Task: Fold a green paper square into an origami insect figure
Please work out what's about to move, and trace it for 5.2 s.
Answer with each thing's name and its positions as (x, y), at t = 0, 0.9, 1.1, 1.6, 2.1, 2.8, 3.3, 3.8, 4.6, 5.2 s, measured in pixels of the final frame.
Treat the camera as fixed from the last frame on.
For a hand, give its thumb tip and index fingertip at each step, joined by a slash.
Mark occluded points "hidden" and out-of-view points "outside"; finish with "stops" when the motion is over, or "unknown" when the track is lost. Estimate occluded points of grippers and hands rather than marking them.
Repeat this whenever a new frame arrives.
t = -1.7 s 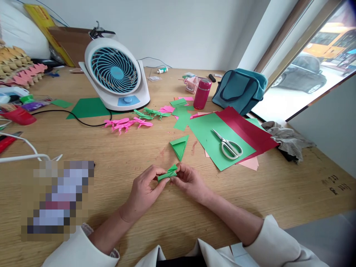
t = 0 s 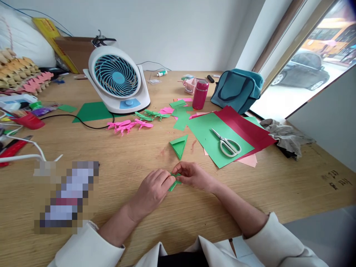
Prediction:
partly folded green origami paper: (175, 182) (174, 187) (174, 188) (174, 189) (175, 188) (174, 184) (180, 187) (179, 188) (176, 187) (175, 186)
left hand: (171, 182)/(172, 184) (174, 188)/(174, 186) (173, 187)/(173, 187) (171, 186)/(172, 188) (171, 189)/(174, 190) (168, 194)/(179, 185) (176, 187)/(176, 189) (175, 187)/(175, 190) (172, 192)/(179, 190) (170, 197)/(181, 190)
right hand: (173, 180)/(173, 175) (183, 186)/(179, 183) (179, 187)/(179, 184) (180, 184)/(179, 184) (182, 185)/(181, 189) (192, 192)/(187, 191) (186, 186)/(184, 187) (187, 185)/(187, 190) (187, 190)/(185, 193) (196, 197)/(187, 195)

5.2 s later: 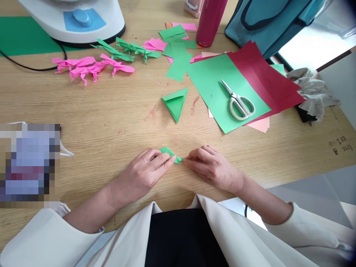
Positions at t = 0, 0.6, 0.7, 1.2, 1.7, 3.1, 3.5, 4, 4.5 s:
left hand: (164, 166)/(176, 159) (163, 167)/(176, 160) (163, 169)/(175, 160) (158, 172)/(175, 163) (157, 171)/(178, 164) (168, 158)/(170, 161) (168, 156)/(170, 161) (168, 156)/(168, 160) (165, 156)/(167, 161)
right hand: (194, 166)/(184, 164) (189, 167)/(178, 158) (189, 167)/(178, 159) (193, 169)/(180, 160) (198, 171)/(190, 162) (178, 158)/(180, 163) (182, 159)/(181, 162) (186, 165)/(179, 164) (184, 164)/(180, 165)

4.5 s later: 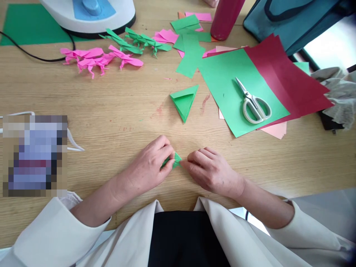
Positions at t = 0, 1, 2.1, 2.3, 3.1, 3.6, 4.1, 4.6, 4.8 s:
partly folded green origami paper: (175, 160) (174, 161) (176, 163) (174, 162) (177, 163) (174, 164) (157, 142) (155, 147) (155, 149)
left hand: (170, 157)/(171, 163) (167, 157)/(171, 159) (169, 159)/(175, 160) (173, 162)/(176, 160) (175, 161)/(175, 163) (177, 158)/(176, 160) (157, 140)/(153, 143) (156, 139)/(155, 135) (156, 139)/(152, 135)
right hand: (190, 168)/(184, 167) (190, 167)/(187, 169) (187, 168)/(186, 167) (183, 167)/(184, 165) (184, 165)/(187, 167) (184, 159)/(185, 161) (152, 158)/(164, 145) (147, 156)/(158, 147) (146, 157)/(156, 148)

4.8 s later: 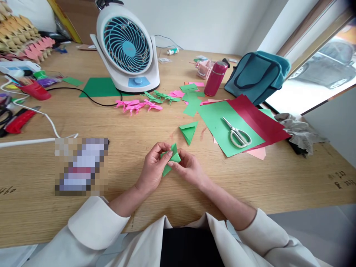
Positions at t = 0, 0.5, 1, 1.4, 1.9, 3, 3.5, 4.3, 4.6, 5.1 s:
partly folded green origami paper: (172, 159) (175, 156) (176, 157) (176, 155) (176, 157) (182, 166) (178, 166) stops
left hand: (174, 152)/(171, 150) (175, 154)/(170, 149) (175, 154)/(168, 146) (178, 155)/(171, 159) (173, 150)/(168, 158) (177, 165)/(176, 166) (175, 166)/(172, 164) (171, 167)/(172, 171) (171, 168)/(172, 171) (168, 165)/(170, 169)
right hand: (168, 163)/(172, 160) (173, 156)/(175, 156) (173, 155)/(176, 161) (174, 158)/(180, 164) (174, 160)/(181, 165) (184, 167)/(193, 170) (183, 166)/(180, 165) (179, 168)/(178, 170) stops

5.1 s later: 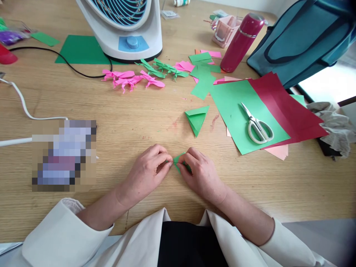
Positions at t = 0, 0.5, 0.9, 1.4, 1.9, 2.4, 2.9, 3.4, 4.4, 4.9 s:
left hand: (169, 161)/(171, 166) (166, 160)/(169, 165) (165, 161)/(168, 164) (163, 163)/(171, 162) (164, 176)/(174, 165) (165, 176)/(174, 166) (163, 175)/(178, 165) (170, 163)/(172, 162) (172, 159)/(172, 163) (173, 158)/(171, 162)
right hand: (181, 163)/(180, 167) (180, 162)/(181, 167) (179, 162)/(181, 166) (179, 161)/(181, 165) (179, 161)/(181, 165) (182, 160)/(181, 165) (188, 161)/(184, 164) stops

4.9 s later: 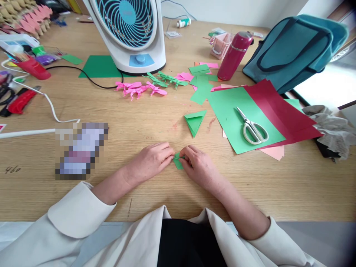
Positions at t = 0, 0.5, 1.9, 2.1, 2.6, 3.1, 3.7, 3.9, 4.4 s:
partly folded green origami paper: (178, 161) (177, 160) (188, 156) (188, 153) (186, 155) (184, 154) (183, 157) stops
left hand: (172, 156)/(171, 160) (171, 156)/(173, 158) (185, 148)/(186, 141) (188, 148)/(184, 148) (184, 147)/(178, 148) (187, 148)/(176, 153) (186, 148)/(176, 156) stops
right hand: (184, 159)/(181, 161) (184, 157)/(180, 160) (184, 152)/(187, 156) (184, 150)/(186, 151) (181, 156)/(188, 160) (178, 155)/(184, 166) (176, 157)/(181, 170) (174, 157)/(178, 170) (175, 157)/(178, 169)

